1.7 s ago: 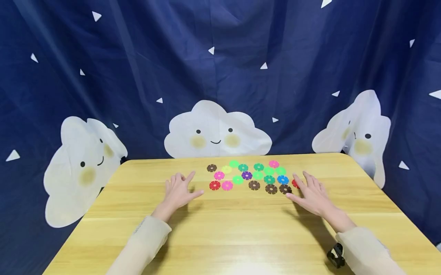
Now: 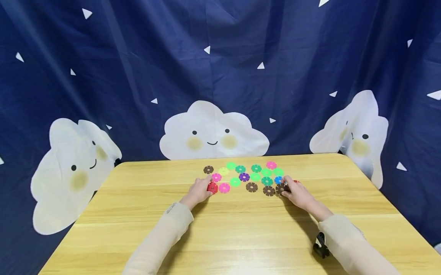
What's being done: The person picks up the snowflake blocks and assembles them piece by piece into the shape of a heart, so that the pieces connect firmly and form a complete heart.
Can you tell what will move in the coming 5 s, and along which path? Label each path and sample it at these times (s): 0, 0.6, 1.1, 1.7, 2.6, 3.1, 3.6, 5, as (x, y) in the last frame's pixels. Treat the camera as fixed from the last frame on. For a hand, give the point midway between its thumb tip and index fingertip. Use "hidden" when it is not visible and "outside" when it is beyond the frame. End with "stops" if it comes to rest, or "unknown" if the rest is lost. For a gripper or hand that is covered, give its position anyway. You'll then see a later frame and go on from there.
red snowflake block: (212, 188) (233, 183) (243, 185) (245, 187) (245, 183) (238, 181) (233, 185) (234, 188)
brown snowflake block: (281, 189) (265, 184) (258, 186) (256, 187) (257, 185) (242, 188) (242, 194) (243, 199)
left hand: (211, 188) (232, 181) (241, 183) (245, 186) (246, 180) (239, 178) (235, 181) (236, 187)
right hand: (282, 189) (265, 183) (259, 187) (258, 188) (257, 187) (262, 188) (268, 184) (266, 187)

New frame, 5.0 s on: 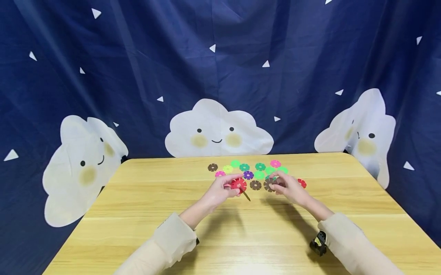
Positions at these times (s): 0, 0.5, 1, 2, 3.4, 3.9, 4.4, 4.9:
red snowflake block: (238, 186) (242, 187) (243, 188) (247, 191) (249, 187) (243, 188) (234, 194) (234, 196)
brown snowflake block: (270, 185) (259, 183) (258, 185) (256, 185) (259, 184) (252, 186) (242, 186) (243, 187)
brown snowflake block: (256, 185) (256, 185) (256, 185) (256, 185) (256, 185) (256, 185) (256, 185) (255, 194)
left hand: (240, 184) (243, 186) (244, 185) (248, 187) (246, 175) (253, 186) (241, 185) (241, 188)
right hand: (270, 185) (261, 182) (259, 185) (256, 189) (262, 186) (256, 190) (257, 186) (255, 191)

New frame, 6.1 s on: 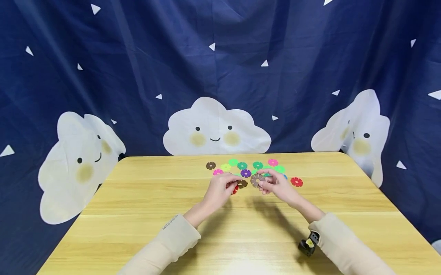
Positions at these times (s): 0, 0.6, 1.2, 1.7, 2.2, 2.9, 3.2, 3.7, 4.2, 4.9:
red snowflake block: (235, 189) (234, 191) hidden hidden hidden (232, 184) (235, 184) (237, 191) (237, 200) (235, 203)
brown snowflake block: (243, 183) (242, 185) (242, 185) (239, 184) (235, 184) (237, 177) (240, 177) (242, 182) (240, 191) (237, 193)
brown snowflake block: (258, 180) (255, 182) (252, 185) (248, 185) (243, 184) (247, 171) (249, 170) (248, 174) (244, 181) (240, 183)
left hand: (239, 182) (238, 183) (239, 184) (239, 184) (235, 184) (235, 172) (235, 172) (235, 171) (241, 176) (240, 180)
right hand: (257, 180) (254, 181) (250, 184) (246, 183) (241, 183) (249, 171) (251, 169) (250, 173) (246, 178) (255, 176)

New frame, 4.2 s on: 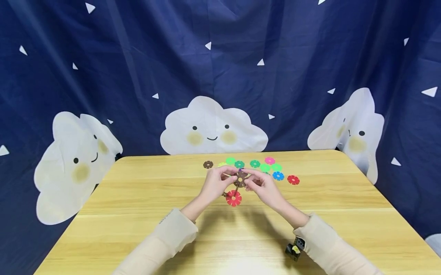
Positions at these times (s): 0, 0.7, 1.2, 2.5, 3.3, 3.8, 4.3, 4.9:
red snowflake block: (234, 199) (232, 201) (230, 201) (234, 201) (241, 202) (249, 200) (249, 202) (250, 199)
brown snowflake block: (225, 196) (223, 199) (221, 198) (223, 199) (228, 202) (236, 202) stops
brown snowflake block: (236, 189) (234, 191) (232, 192) (235, 192) (240, 192) (246, 190) stops
red snowflake block: (293, 180) (293, 180) (290, 179) (258, 180) (252, 179) (256, 175) (261, 177) (256, 174)
left hand: (237, 175) (237, 178) (234, 177) (235, 178) (239, 178) (242, 176) (247, 175) (242, 173)
right hand: (242, 176) (252, 175) (287, 178) (255, 178) (252, 182) (256, 179) (260, 178) (258, 175)

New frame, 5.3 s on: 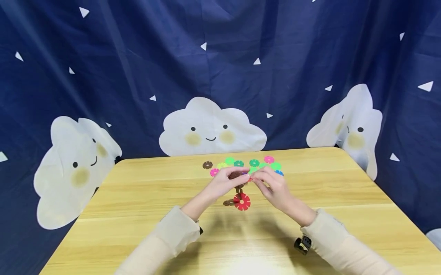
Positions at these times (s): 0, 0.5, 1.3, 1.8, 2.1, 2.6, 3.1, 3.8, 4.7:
red snowflake block: (242, 202) (234, 201) (229, 205) (230, 205) (229, 199) (230, 203) (230, 203) (234, 199) (240, 209)
brown snowflake block: (229, 202) (222, 202) (216, 208) (217, 208) (217, 204) (217, 204) (217, 205) (222, 203) (231, 217)
brown snowflake block: (239, 191) (232, 190) (226, 195) (227, 194) (226, 189) (228, 193) (228, 192) (231, 189) (231, 200)
brown snowflake block: (236, 180) (230, 179) (225, 184) (226, 183) (225, 181) (226, 181) (226, 181) (227, 179) (225, 192)
red snowflake block: (249, 179) (243, 175) (239, 178) (238, 177) (233, 172) (239, 176) (239, 176) (239, 173) (232, 185)
blue snowflake block: (279, 173) (279, 173) (275, 184) (274, 187) (262, 177) (253, 173) (247, 174) (245, 169) (239, 176)
left hand: (248, 174) (244, 176) (239, 181) (238, 179) (235, 174) (239, 179) (241, 178) (239, 173) (240, 172)
right hand: (251, 179) (263, 170) (274, 183) (273, 186) (260, 177) (251, 172) (247, 174) (249, 169) (245, 172)

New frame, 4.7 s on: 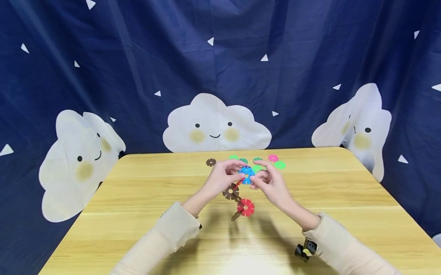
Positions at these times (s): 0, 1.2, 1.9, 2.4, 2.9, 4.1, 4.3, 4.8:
brown snowflake block: (230, 191) (223, 190) (223, 191) (224, 191) (225, 193) (227, 197) (229, 197) (224, 199)
red snowflake block: (238, 183) (229, 182) (229, 182) (229, 182) (231, 183) (234, 187) (236, 188) hidden
blue snowflake block: (247, 176) (236, 174) (236, 174) (236, 173) (239, 176) (241, 179) (242, 181) (237, 180)
dark green snowflake block: hidden (267, 181) (266, 182) (256, 173) (254, 174) (255, 178) (255, 179) (249, 181)
left hand: (245, 171) (234, 171) (234, 170) (235, 170) (237, 171) (240, 176) (240, 177) (250, 180)
right hand: (251, 171) (266, 180) (265, 182) (259, 173) (255, 176) (257, 181) (258, 181) (252, 183)

